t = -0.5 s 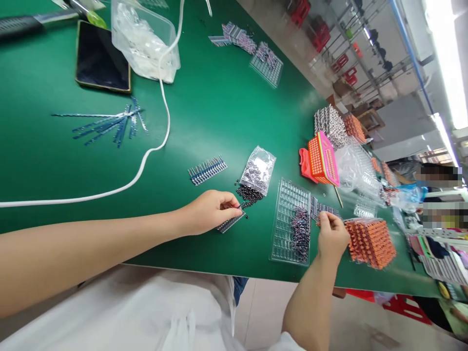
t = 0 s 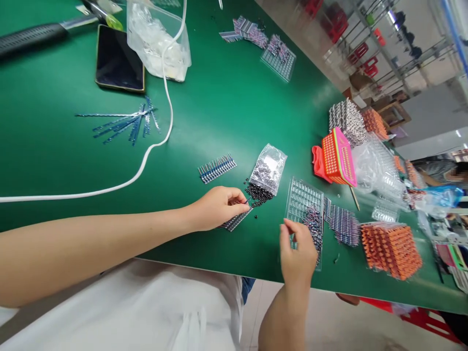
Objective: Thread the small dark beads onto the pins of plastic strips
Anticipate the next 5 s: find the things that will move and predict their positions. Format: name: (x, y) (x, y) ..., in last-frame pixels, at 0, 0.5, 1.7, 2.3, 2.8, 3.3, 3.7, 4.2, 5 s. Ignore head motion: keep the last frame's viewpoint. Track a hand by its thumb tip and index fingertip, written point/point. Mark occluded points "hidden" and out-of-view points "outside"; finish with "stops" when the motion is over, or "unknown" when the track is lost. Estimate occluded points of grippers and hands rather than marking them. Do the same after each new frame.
blue plastic strip with pins: (237, 219) (237, 215) (238, 216) (247, 226) (249, 231) (249, 231) (249, 230) (249, 228) (241, 222)
left hand: (253, 207)/(245, 211) (251, 203)/(245, 207) (252, 205)/(245, 209) (259, 225)/(253, 225) (258, 228)/(253, 228) (259, 224)/(252, 224) (257, 225)/(253, 227) (257, 223)/(255, 225) (253, 227)/(255, 229)
right hand: (287, 227)/(285, 220) (258, 217)/(253, 208) (255, 215)/(253, 219) (262, 224)/(262, 223) (263, 226)/(264, 222) (266, 225)/(265, 225) (265, 224)/(265, 222) stops

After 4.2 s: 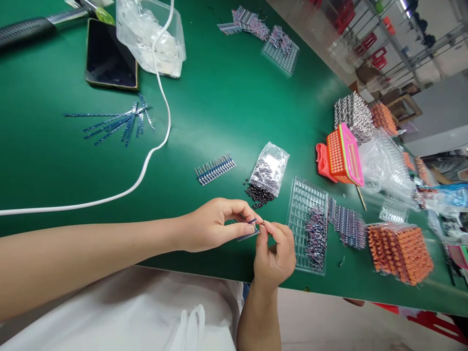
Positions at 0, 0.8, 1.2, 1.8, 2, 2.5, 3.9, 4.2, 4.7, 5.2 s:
blue plastic strip with pins: (247, 234) (239, 228) (238, 228) (240, 228) (239, 227) (246, 234) (245, 233) (245, 234) (245, 234) (243, 238)

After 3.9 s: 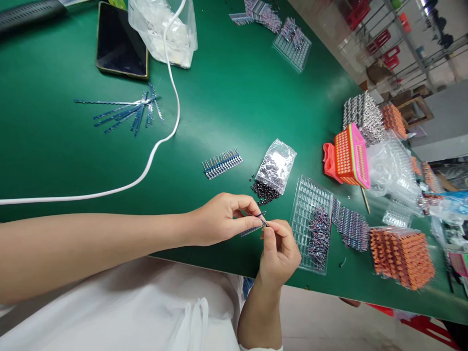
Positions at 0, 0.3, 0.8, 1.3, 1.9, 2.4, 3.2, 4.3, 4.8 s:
blue plastic strip with pins: (251, 229) (251, 230) (251, 230) (248, 234) (248, 234) (247, 235) (240, 241) (236, 245) (235, 245)
small beaded pin piece: hidden hidden hidden (261, 214) (260, 214) (261, 215) (258, 216) (255, 224) (254, 223)
left hand: (263, 222)/(260, 225) (263, 223)/(260, 225) (263, 223)/(260, 225) (263, 224)/(257, 226) (262, 223)/(257, 226) (262, 223)/(256, 226) (260, 228)/(253, 230) (255, 234)/(246, 238) (253, 233)/(244, 238)
right hand: (268, 228)/(265, 227) (268, 228)/(265, 227) (267, 228)/(265, 227) (267, 227)/(266, 228) (266, 228)/(266, 228) (266, 228)/(264, 229) (263, 230)/(261, 230) (256, 235)/(256, 235) (255, 233)/(256, 233)

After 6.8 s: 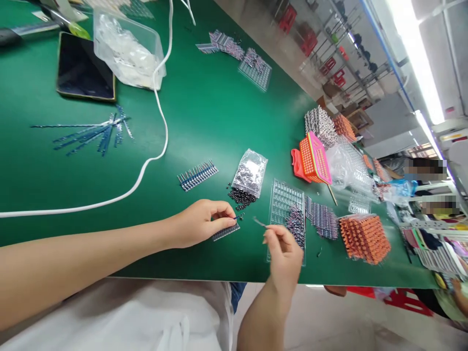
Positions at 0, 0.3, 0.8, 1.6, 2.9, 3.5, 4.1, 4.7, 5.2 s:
blue plastic strip with pins: (226, 231) (223, 221) (221, 218) (221, 217) (221, 217) (231, 232) stops
small beaded pin piece: (260, 223) (311, 207) hidden hidden hidden hidden hidden hidden hidden
left hand: (238, 221)/(232, 228) (235, 211)/(230, 216) (233, 206)/(229, 210) (233, 205)/(229, 209) (231, 206)/(230, 209) (239, 224)/(239, 225) (240, 226)/(238, 229) stops
right hand: (270, 229)/(267, 229) (312, 209)/(311, 209) (269, 223)/(266, 217) (242, 224)/(233, 216) (235, 219)/(232, 221) (246, 225)/(244, 227) (245, 230)/(246, 228) (245, 232)/(243, 226) (245, 231)/(247, 227)

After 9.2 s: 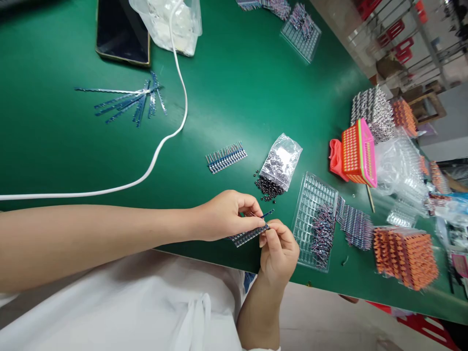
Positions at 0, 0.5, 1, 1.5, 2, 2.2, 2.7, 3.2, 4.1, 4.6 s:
blue plastic strip with pins: (249, 235) (249, 235) (245, 239) (244, 240) (242, 242) (241, 243) (245, 237) (250, 231) (250, 236) (250, 222)
small beaded pin piece: (268, 214) (267, 215) (265, 219) (264, 220) (263, 223) (262, 224) (264, 220) (266, 216) (266, 228) (344, 208)
left hand: (267, 225)/(259, 226) (266, 224)/(259, 228) (264, 229)/(255, 232) (261, 230)/(253, 234) (260, 231)/(250, 236) (259, 233)/(249, 239) (263, 229)/(253, 233) (263, 226)/(261, 223) (262, 229)/(255, 235) (264, 215)/(256, 218)
right hand: (269, 228)/(265, 229) (267, 229)/(267, 229) (264, 233)/(262, 232) (262, 233)/(261, 232) (260, 234)/(260, 234) (258, 236)/(258, 235) (263, 232)/(262, 231) (268, 227)/(265, 225) (272, 232)/(265, 231) (348, 212)/(344, 212)

